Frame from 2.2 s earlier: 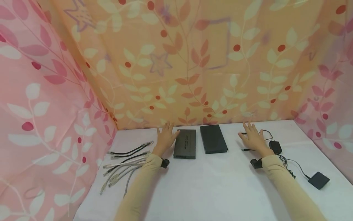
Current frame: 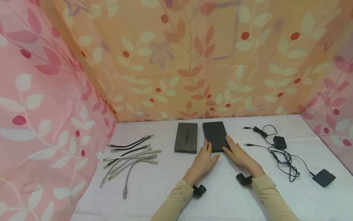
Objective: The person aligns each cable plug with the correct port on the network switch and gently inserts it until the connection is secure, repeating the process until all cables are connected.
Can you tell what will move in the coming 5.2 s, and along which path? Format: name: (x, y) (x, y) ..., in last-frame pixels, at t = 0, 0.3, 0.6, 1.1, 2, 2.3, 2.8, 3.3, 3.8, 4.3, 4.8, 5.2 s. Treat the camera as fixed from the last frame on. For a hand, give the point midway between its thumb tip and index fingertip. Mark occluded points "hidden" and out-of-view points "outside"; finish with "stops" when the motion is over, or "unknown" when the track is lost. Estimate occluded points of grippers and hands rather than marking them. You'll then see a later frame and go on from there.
black network switch: (216, 136) (216, 138) (216, 140) (217, 143) (218, 144) (217, 145) (217, 148) (214, 149) (210, 151) stops
left hand: (215, 149) (215, 151) (216, 155) (217, 159) (217, 158) (216, 159) (213, 161) (213, 161) (215, 163) stops
right hand: (225, 143) (225, 145) (226, 147) (227, 150) (227, 152) (227, 154) (224, 160) (221, 163) (216, 168) (217, 170) (221, 166) (242, 146)

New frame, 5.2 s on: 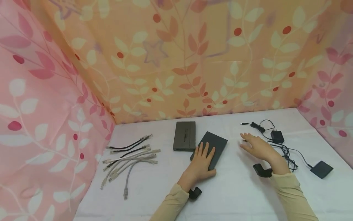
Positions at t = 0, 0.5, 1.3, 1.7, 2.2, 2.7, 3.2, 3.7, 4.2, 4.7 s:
black network switch: (210, 150) (209, 150) (211, 151) (214, 151) (218, 151) (223, 150) (222, 151) (223, 150) stops
left hand: (216, 159) (216, 159) (207, 161) (216, 161) (225, 166) (234, 172) (212, 154) (211, 143) (211, 139) (208, 142)
right hand: (240, 142) (227, 149) (219, 154) (223, 151) (225, 148) unknown

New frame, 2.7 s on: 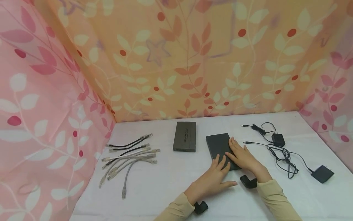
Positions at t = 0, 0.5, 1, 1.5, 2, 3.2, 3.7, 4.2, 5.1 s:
black network switch: (223, 152) (222, 152) (223, 152) (224, 150) (224, 149) (222, 142) (220, 140) (219, 139) (215, 136)
left hand: (234, 174) (212, 155) (211, 144) (212, 141) (209, 143) (208, 149) unknown

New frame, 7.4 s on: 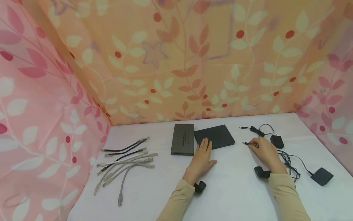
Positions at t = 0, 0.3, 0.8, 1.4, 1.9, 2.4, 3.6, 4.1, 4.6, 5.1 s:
black power adapter with cable: (322, 176) (322, 176) (321, 176) (307, 173) (301, 172) stops
right hand: (250, 146) (252, 143) (252, 140) (238, 150) (232, 152) (231, 151) (231, 151) (230, 149) stops

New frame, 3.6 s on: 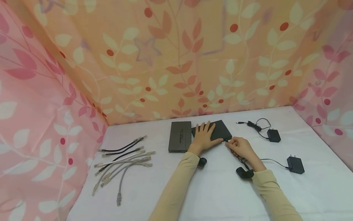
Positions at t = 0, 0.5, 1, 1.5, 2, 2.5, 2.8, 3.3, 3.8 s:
black network switch: (211, 133) (211, 132) (211, 133) (211, 133) (212, 134) (214, 137) (214, 140) (215, 142) (216, 146)
left hand: (218, 132) (218, 132) (218, 132) (218, 132) (217, 133) (214, 136) (214, 139) (215, 144) (216, 151)
right hand: (228, 146) (227, 145) (227, 144) (227, 144) (227, 144) (230, 143) (231, 143) stops

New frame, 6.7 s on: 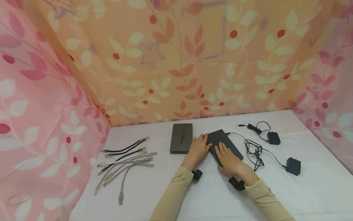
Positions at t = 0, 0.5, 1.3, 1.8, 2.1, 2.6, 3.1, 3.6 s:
left hand: (209, 139) (207, 140) (206, 140) (202, 136) (204, 138) (202, 137) stops
right hand: (216, 158) (220, 157) (221, 157) (223, 154) (223, 155) (227, 147) (237, 161) (233, 146)

